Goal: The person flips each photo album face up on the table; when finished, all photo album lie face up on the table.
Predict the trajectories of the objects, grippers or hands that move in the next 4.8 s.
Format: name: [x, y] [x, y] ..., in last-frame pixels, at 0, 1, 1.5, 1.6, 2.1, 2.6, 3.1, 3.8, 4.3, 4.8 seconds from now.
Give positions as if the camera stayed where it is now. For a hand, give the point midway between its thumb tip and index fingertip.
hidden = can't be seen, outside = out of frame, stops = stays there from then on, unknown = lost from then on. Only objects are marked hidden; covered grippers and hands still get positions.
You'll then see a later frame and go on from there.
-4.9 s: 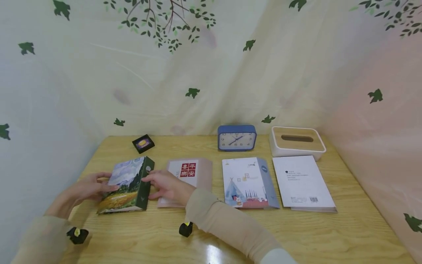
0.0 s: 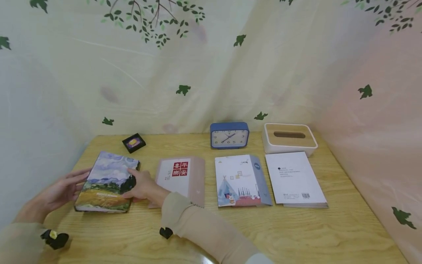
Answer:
right hand: [124, 182] [126, 184] [126, 184] [126, 184] [126, 183] [135, 177] [157, 161] [191, 160] [195, 165] [195, 167]

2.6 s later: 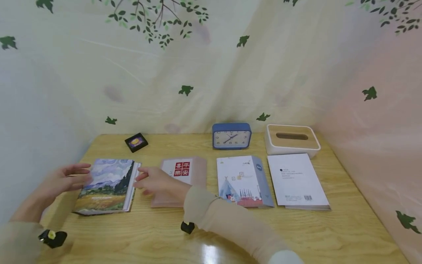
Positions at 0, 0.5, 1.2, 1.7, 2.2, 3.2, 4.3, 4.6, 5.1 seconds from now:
left hand: [93, 172] [118, 160] [157, 175] [163, 178] stops
right hand: [137, 176] [159, 161] [193, 160] [197, 165] [197, 167] [196, 169] [195, 171] [195, 168] [194, 166]

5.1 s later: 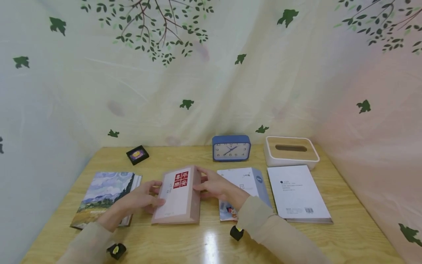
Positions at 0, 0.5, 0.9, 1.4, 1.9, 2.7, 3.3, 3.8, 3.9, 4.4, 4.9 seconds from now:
pink photo album with red characters: [177, 195] [180, 194] [184, 191] [190, 188] [191, 186] [187, 186] [188, 186] [189, 186] [188, 186] [184, 186] [180, 188]
left hand: [165, 192] [169, 192] [173, 191] [180, 189] [182, 185] [180, 184] [182, 182] [183, 181] [182, 179] [179, 177] [173, 179]
right hand: [195, 177] [194, 173] [192, 168] [194, 164] [193, 163] [190, 164] [190, 165] [193, 166] [192, 166] [188, 171] [187, 176]

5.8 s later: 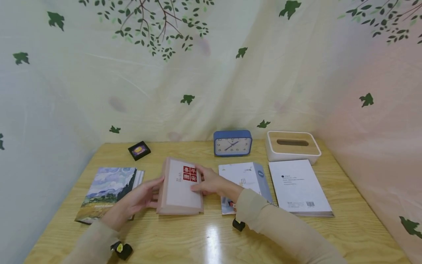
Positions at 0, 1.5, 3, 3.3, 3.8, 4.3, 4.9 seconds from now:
left hand: [168, 179] [164, 181] [161, 178] [160, 178] [157, 177] [159, 170] [197, 170]
right hand: [192, 176] [194, 178] [197, 177] [197, 178] [196, 180] [201, 173] [234, 166]

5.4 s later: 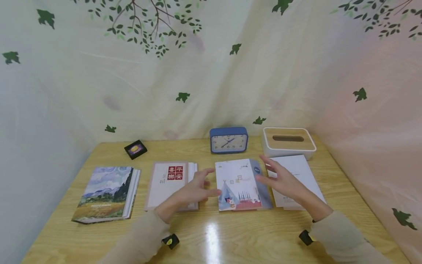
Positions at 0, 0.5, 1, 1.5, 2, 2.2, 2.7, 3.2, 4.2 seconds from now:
left hand: [218, 179] [219, 181] [220, 183] [221, 184] [222, 186] [224, 189] [222, 187] [222, 186] [226, 192]

